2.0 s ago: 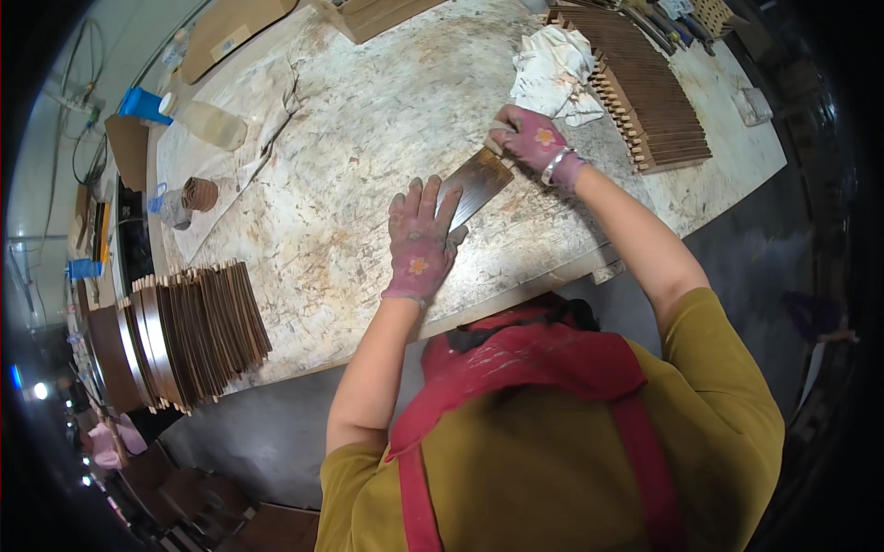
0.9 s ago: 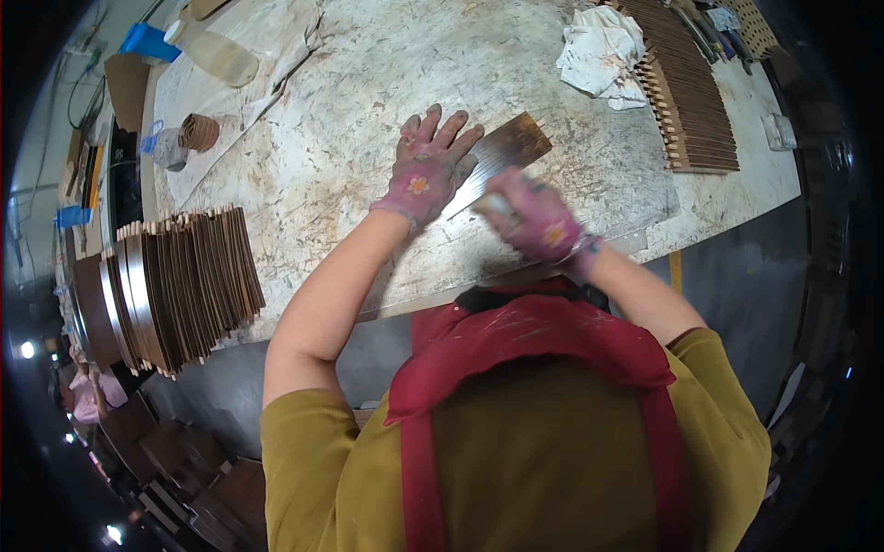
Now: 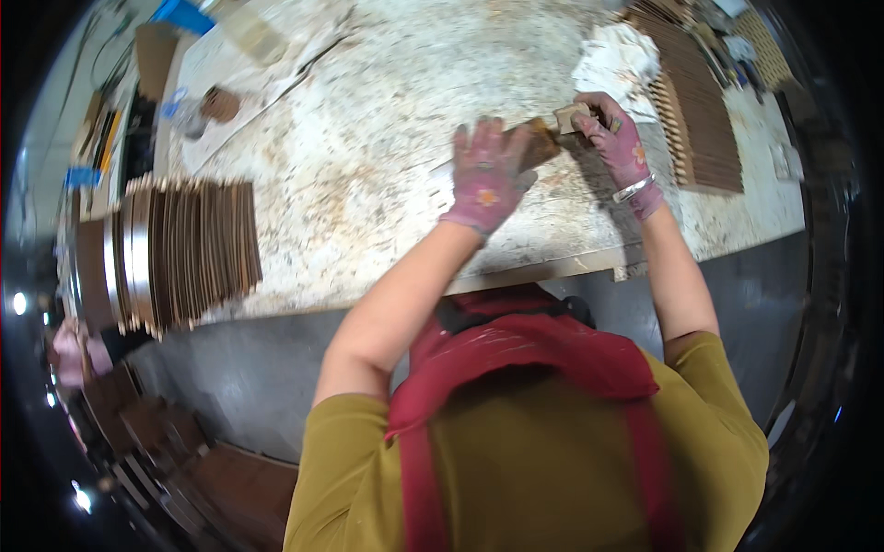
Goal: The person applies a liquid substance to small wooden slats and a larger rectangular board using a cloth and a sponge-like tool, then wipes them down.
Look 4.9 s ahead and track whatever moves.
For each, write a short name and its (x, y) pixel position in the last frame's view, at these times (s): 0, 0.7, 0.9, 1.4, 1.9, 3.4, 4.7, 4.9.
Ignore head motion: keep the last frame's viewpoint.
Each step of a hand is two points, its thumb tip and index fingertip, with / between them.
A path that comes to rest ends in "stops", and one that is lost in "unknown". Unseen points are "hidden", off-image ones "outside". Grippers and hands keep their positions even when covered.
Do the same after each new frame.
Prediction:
glossy wooden slat: (500, 156) (492, 195) (499, 178) (499, 175) (486, 144) (472, 157) (174, 208) (119, 255)
small tan sponge applicator: (570, 119) (422, 211) (421, 166) (493, 128) (560, 98) (400, 131) (570, 96) (541, 107)
left hand: (531, 171)/(523, 130) (521, 189)/(525, 167) (525, 187)/(543, 161) (528, 188)/(535, 155) (491, 149)/(475, 123) (516, 179)/(516, 149) (199, 231)/(161, 213) (132, 274)/(109, 264)
right hand: (574, 117)/(572, 107) (440, 209)/(428, 216) (439, 158)/(420, 162) (444, 126)/(428, 120) (558, 87)/(557, 89) (399, 136)/(396, 132) (567, 88)/(558, 79) (545, 101)/(537, 91)

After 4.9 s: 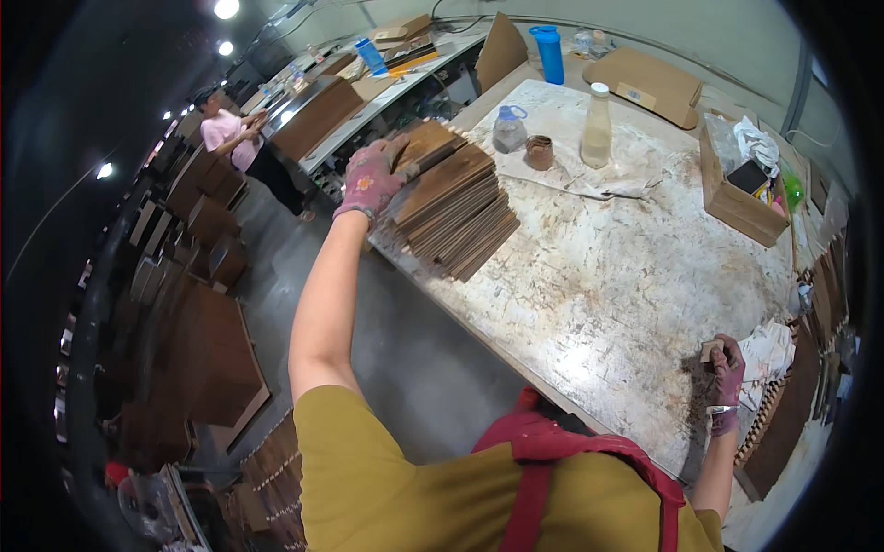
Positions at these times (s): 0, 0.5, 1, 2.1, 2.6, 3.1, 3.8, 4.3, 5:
small tan sponge applicator: (710, 352) (704, 393) (752, 503) (740, 538) (777, 469) (767, 488) (778, 470) (750, 331) (737, 311)
crumpled white cloth: (764, 356) (764, 356) (771, 363) (808, 443) stops
bundle of wooden slats: (767, 444) (767, 444) (767, 444) (767, 444) (756, 464) (755, 470) (760, 449) (713, 331) (711, 330)
left hand: (417, 170)/(405, 142) (543, 214)/(551, 187) (742, 388)/(767, 360) (811, 362)/(811, 338) (757, 445)/(772, 406) (757, 449)/(770, 418) (754, 414)/(764, 388) (693, 303)/(693, 279) (690, 362)/(718, 323)
right hand: (715, 350)/(716, 340) (705, 394)/(705, 386) (754, 507)/(757, 495) (738, 539)/(744, 533) (780, 478)/(781, 464) (768, 492)/(772, 477) (780, 475)/(778, 459) (758, 335)/(751, 325) (746, 306)/(737, 300)

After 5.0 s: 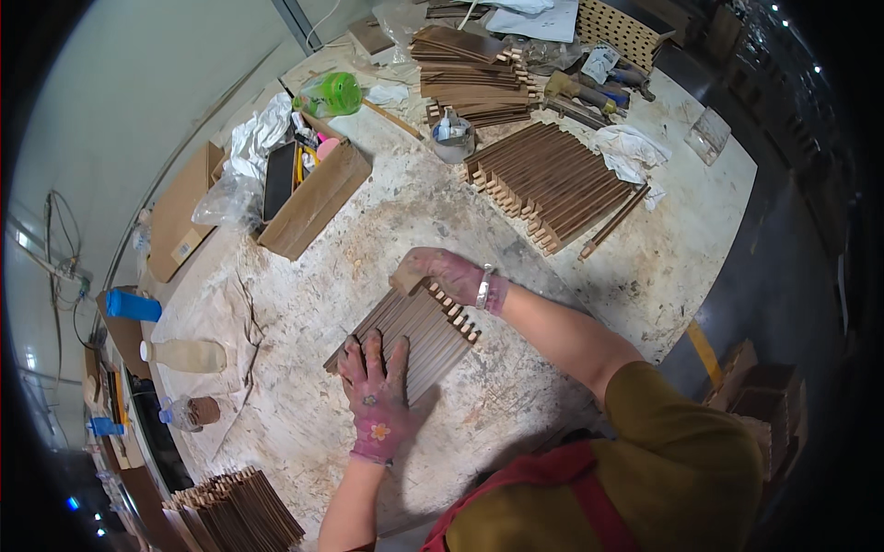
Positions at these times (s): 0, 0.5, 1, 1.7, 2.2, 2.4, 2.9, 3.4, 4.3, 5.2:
small tan sponge applicator: (407, 276) (359, 238) (673, 180) (636, 175) (591, 168) (600, 178) (606, 178) (576, 205) (468, 296) (458, 283)
bundle of wooden slats: (409, 338) (369, 303) (356, 323) stops
bundle of wooden slats: (573, 197) (573, 197) (573, 197) (576, 213) (560, 218) (565, 222) (565, 224) (588, 217) (421, 375) (371, 346)
left hand: (432, 389)/(398, 342) (386, 355)/(352, 305) (505, 330)/(486, 280) (567, 272)/(553, 246) (572, 258)/(527, 202) (569, 258)/(532, 200) (573, 260)/(543, 202) (582, 257)/(559, 197) (431, 429)/(376, 408) (371, 401)/(318, 371)
right hand: (406, 261)/(395, 270) (365, 231)/(361, 234) (686, 180)/(669, 169) (655, 175)/(641, 167) (602, 163)/(588, 161) (611, 172)/(597, 165) (617, 176)/(602, 170) (638, 170)/(621, 163) (474, 293)/(457, 294) (470, 267)/(455, 270)

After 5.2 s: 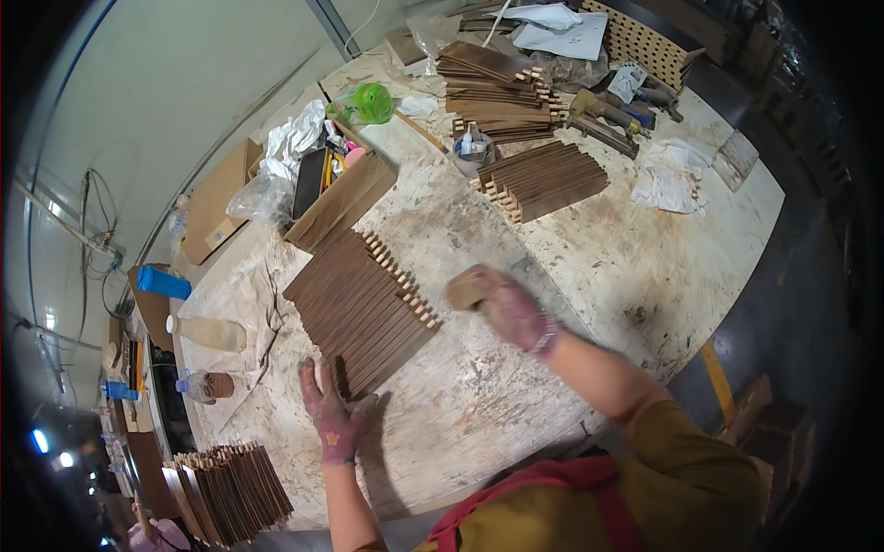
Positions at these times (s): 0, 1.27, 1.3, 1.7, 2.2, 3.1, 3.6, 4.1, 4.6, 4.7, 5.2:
small tan sponge applicator: (466, 291) (596, 151) (603, 154) (600, 229) (465, 301) (522, 340) (531, 380) (507, 385) (510, 411) (527, 435) (488, 421)
bundle of wooden slats: (381, 342) (368, 328) stops
bundle of wooden slats: (543, 181) (554, 187) (559, 189) (548, 284) (415, 394) (408, 391) (392, 378) stops
dark wooden slat with pegs: hidden hidden hidden hidden (446, 408) (440, 398) (453, 436) stops
left hand: (374, 393)/(327, 359) (508, 182)/(488, 168) (512, 182)/(492, 167) (494, 289)/(460, 263) (385, 419)/(347, 404) (414, 440)/(400, 424) (448, 478)/(427, 448) (444, 464)/(431, 434) stops
right hand: (478, 277)/(464, 279) (604, 144)/(584, 144) (608, 149)/(589, 148) (617, 220)/(594, 226) (476, 295)/(463, 294) (534, 329)/(523, 327) (532, 373)/(526, 368) (502, 385)/(506, 370) (510, 414)/(519, 398) (525, 434)/(530, 417) (504, 416)/(494, 415)

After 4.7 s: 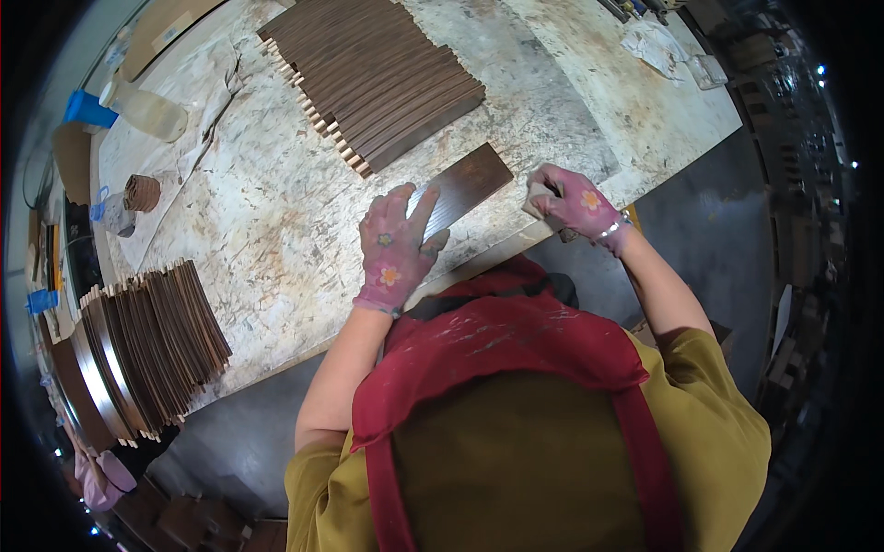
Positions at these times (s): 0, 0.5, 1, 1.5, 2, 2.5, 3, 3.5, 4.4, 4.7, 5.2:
small tan sponge applicator: (536, 201) (512, 160) (412, 132) (220, 179) (179, 192) (137, 167) (138, 169) (146, 159) (141, 162) (140, 154) (145, 155)
dark wooden slat with pegs: (457, 189) (452, 191) (425, 227) stops
flat stirring stick: hidden hidden hidden (125, 193) (139, 181) (119, 186) (109, 185) (109, 193) (116, 188) stops
left hand: (438, 233)/(432, 189) (436, 230)/(435, 191) (247, 194)/(243, 202) (120, 182)/(114, 184) (134, 185)/(131, 189) (108, 188)/(106, 202) (102, 189)/(102, 206) (101, 189)/(102, 197) (116, 193)/(114, 188) (111, 192)/(110, 188) (118, 194)/(117, 185)
right hand: (537, 195)/(537, 182) (535, 149)/(518, 154) (413, 125)/(397, 120) (212, 177)/(215, 170) (172, 188)/(179, 184) (137, 168)/(141, 155) (135, 174)/(142, 160) (144, 157)/(145, 155) (139, 160)/(144, 156) (140, 151)/(140, 155) (142, 154)/(147, 151)

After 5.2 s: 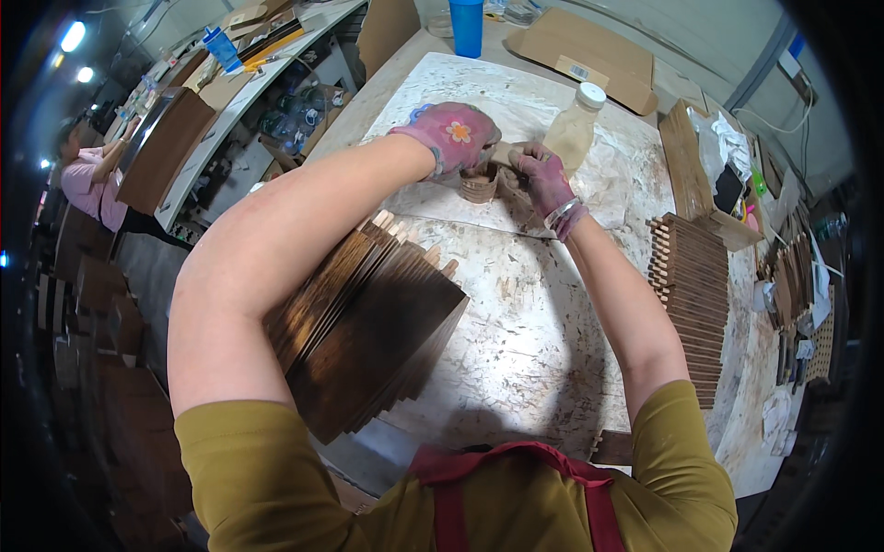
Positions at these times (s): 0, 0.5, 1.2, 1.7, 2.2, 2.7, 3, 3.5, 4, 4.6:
small tan sponge applicator: (507, 155) (516, 156) (508, 167) (523, 162) (496, 174) (571, 191) (658, 283) (690, 442) (667, 429) (663, 474)
dark wooden slat with pegs: (615, 448) (615, 448) (615, 448) (615, 448) (615, 448) (615, 448) (615, 448) (635, 444) (630, 438) (630, 439)
flat stirring stick: (483, 161) (480, 163) (472, 159) (468, 161) (465, 166) (466, 154) hidden hidden hidden hidden
left hand: (473, 157)/(476, 146) (466, 151)/(466, 145) (455, 152)/(455, 146) (445, 152)/(448, 148) (442, 153)/(448, 149) (463, 139)/(469, 127) (544, 139)/(545, 137) (612, 459)/(639, 434) (603, 456)/(632, 431) (601, 460)/(631, 427)
right hand: (510, 153)/(508, 151) (526, 157)/(514, 158) (514, 162)/(505, 168) (529, 164)/(519, 164) (506, 165)/(503, 164) (573, 195)/(550, 187) (673, 287)/(639, 266) (702, 443)/(696, 431) (678, 430)/(675, 421) (671, 476)/(670, 465)

